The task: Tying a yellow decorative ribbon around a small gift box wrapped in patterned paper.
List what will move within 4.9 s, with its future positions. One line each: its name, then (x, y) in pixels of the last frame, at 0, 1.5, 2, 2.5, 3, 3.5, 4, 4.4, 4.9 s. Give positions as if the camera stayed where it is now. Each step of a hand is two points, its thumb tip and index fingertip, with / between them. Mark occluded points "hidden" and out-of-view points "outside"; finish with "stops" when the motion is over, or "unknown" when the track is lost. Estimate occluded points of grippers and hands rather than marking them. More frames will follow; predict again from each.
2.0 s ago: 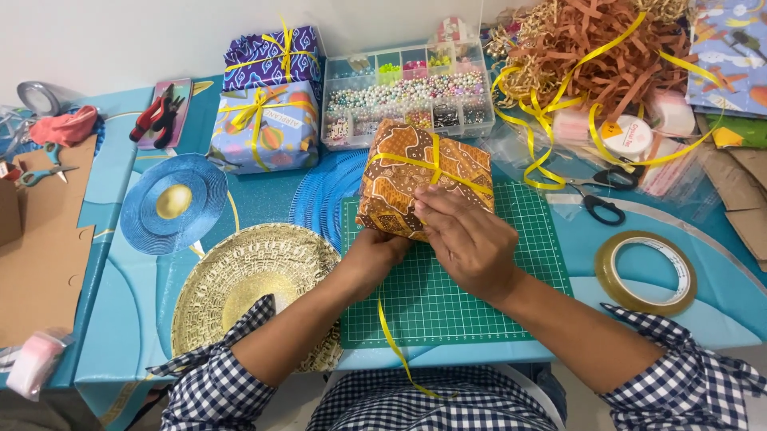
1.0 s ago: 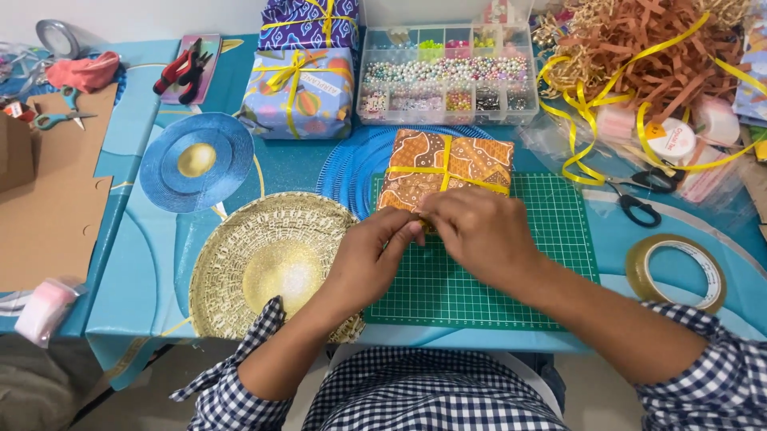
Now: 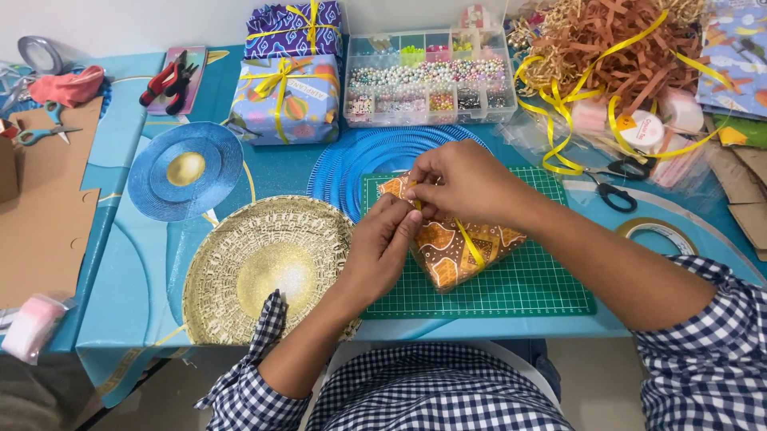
orange-brown patterned gift box: (453, 227) (411, 219) (410, 221) (406, 223) (403, 223) (402, 218) (404, 218) (407, 215) (410, 215)
yellow ribbon: (422, 206) (403, 208) (402, 209) (401, 216) (396, 221) (391, 209) (397, 211) (403, 206) (406, 211)
left hand: (412, 210)/(419, 234) (390, 203)/(388, 208) (376, 213)/(382, 213) (407, 183)/(399, 210) (422, 186)/(416, 218) (359, 207)/(377, 182) (379, 192)/(393, 202) (374, 186)/(385, 203) (373, 186)/(387, 204)
right hand: (414, 192)/(414, 198) (407, 210)/(405, 198) (406, 206)/(405, 204) (403, 201)/(400, 207) (400, 206)/(411, 217) (392, 209)/(395, 205) (396, 210)/(399, 204) (402, 198)/(410, 159) (433, 226)/(423, 219)

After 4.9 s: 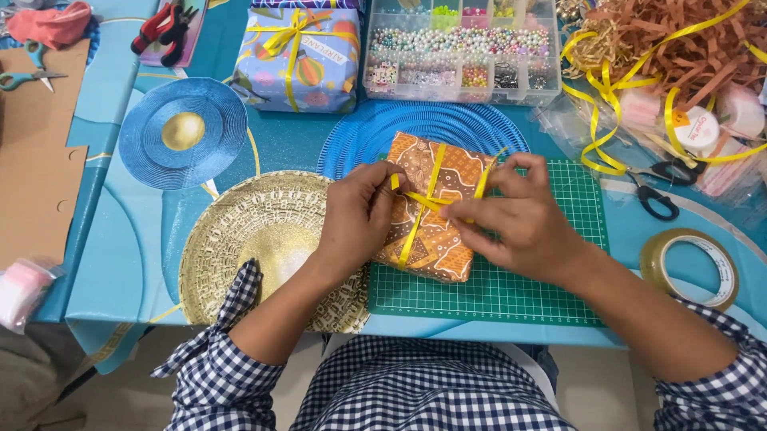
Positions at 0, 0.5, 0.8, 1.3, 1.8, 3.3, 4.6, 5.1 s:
right hand: (456, 221)/(447, 213) (445, 213)/(438, 191) (434, 201)/(449, 200) (442, 208)/(430, 192) (434, 204)/(433, 198) (419, 209)/(425, 200) (462, 142)/(451, 129) (458, 194)/(454, 184)

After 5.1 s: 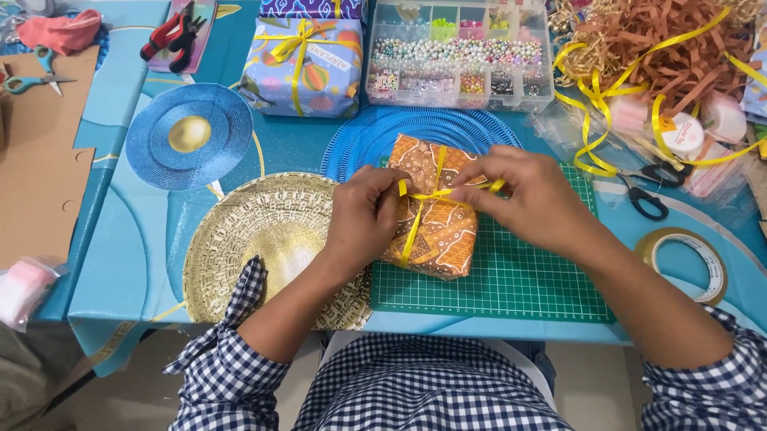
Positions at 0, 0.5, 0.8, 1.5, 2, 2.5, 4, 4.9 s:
orange-brown patterned gift box: (431, 206) (436, 207) (444, 211) (471, 211) (467, 208) (464, 207) stops
yellow ribbon: (428, 196) (435, 196) (446, 199) (467, 191) (457, 186) (453, 189) stops
left hand: (397, 179)/(413, 188) (407, 167)/(419, 167) (431, 173)/(446, 170) (453, 159)/(469, 162) (435, 181)/(452, 189) (431, 187)/(441, 200) (418, 180)/(427, 189) (427, 190)/(423, 193)
right hand: (461, 191)/(456, 181) (469, 197)/(474, 203) (475, 202)/(472, 211) (477, 194)/(476, 188) (461, 180)/(455, 169) (464, 180)/(455, 183) (457, 180)/(457, 185) (461, 181)/(461, 181)

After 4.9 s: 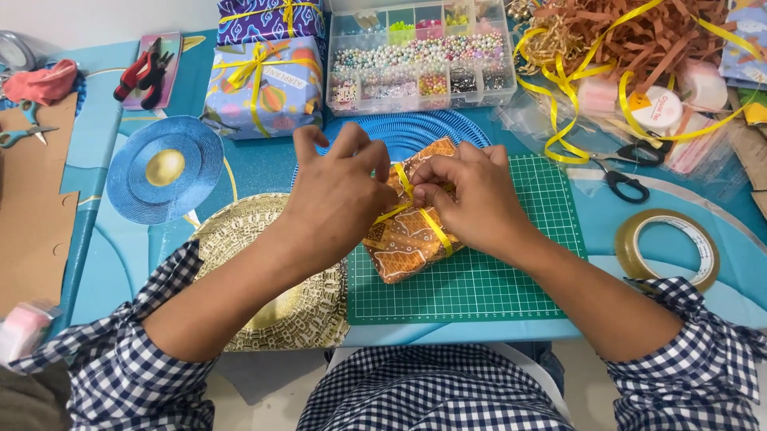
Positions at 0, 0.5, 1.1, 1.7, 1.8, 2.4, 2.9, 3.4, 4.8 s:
yellow ribbon: (410, 200) (413, 198) (415, 195) (422, 194) (423, 192) (423, 191) (422, 192) (420, 191) (414, 186)
left hand: (388, 200)/(384, 203) (390, 197)/(388, 192) (411, 201)/(412, 199) (427, 199)/(425, 188) (429, 198)/(428, 188) (420, 182)/(418, 183) (422, 187)/(412, 186) (416, 191)/(413, 188) (414, 193)/(414, 189)

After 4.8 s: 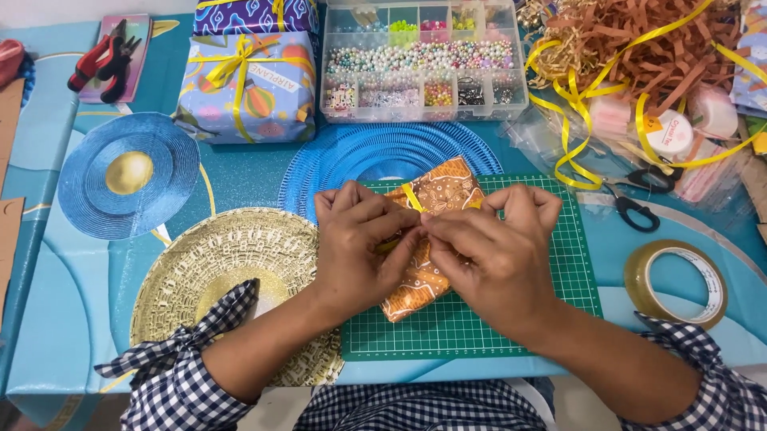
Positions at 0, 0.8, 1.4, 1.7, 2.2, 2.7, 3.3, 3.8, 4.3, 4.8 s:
yellow ribbon: (424, 220) (428, 227) (428, 231) (427, 230) (430, 230) (433, 228) stops
left hand: (424, 227)/(422, 222) (420, 229)/(420, 224) (419, 227)/(426, 220) (420, 228)/(421, 221) (420, 233)/(421, 235) (400, 221)/(401, 230) (413, 227)/(414, 221) (388, 193)/(411, 189) (387, 184)/(392, 170) (383, 206)/(363, 230)
right hand: (427, 229)/(422, 223) (435, 228)/(431, 221) (432, 240)/(433, 233) (430, 228)/(423, 214) (435, 232)/(435, 232) (446, 236)/(452, 232) (470, 204)/(474, 208) (488, 222)/(479, 219) (501, 212)/(498, 194) (505, 196)/(483, 156)

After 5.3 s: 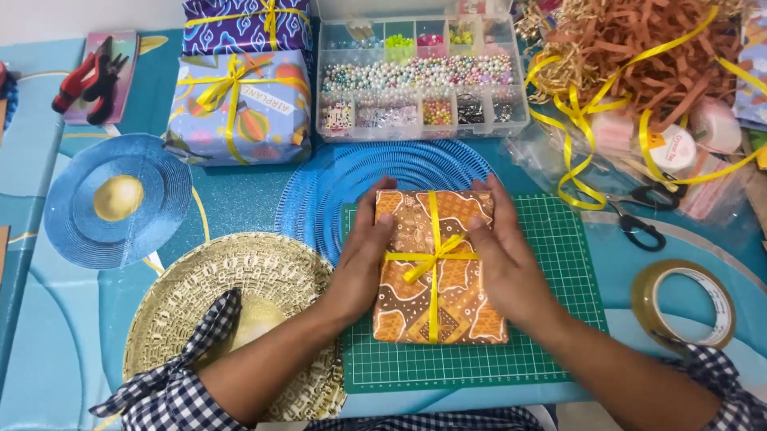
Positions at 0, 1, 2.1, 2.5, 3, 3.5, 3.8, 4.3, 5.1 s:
left hand: (382, 215)/(381, 174) (350, 224)/(343, 161) (378, 219)/(388, 182) (376, 238)/(381, 217) (404, 258)/(413, 249) (415, 260)/(436, 256) (439, 249)/(430, 256) (424, 250)/(424, 244) (424, 254)/(416, 249)
right hand: (479, 216)/(492, 177) (518, 198)/(501, 167) (492, 225)/(494, 159) (483, 215)/(483, 170) (452, 249)/(456, 242) (442, 252)/(429, 240) (439, 250)/(427, 242) (438, 253)/(423, 242) (432, 251)/(426, 251)

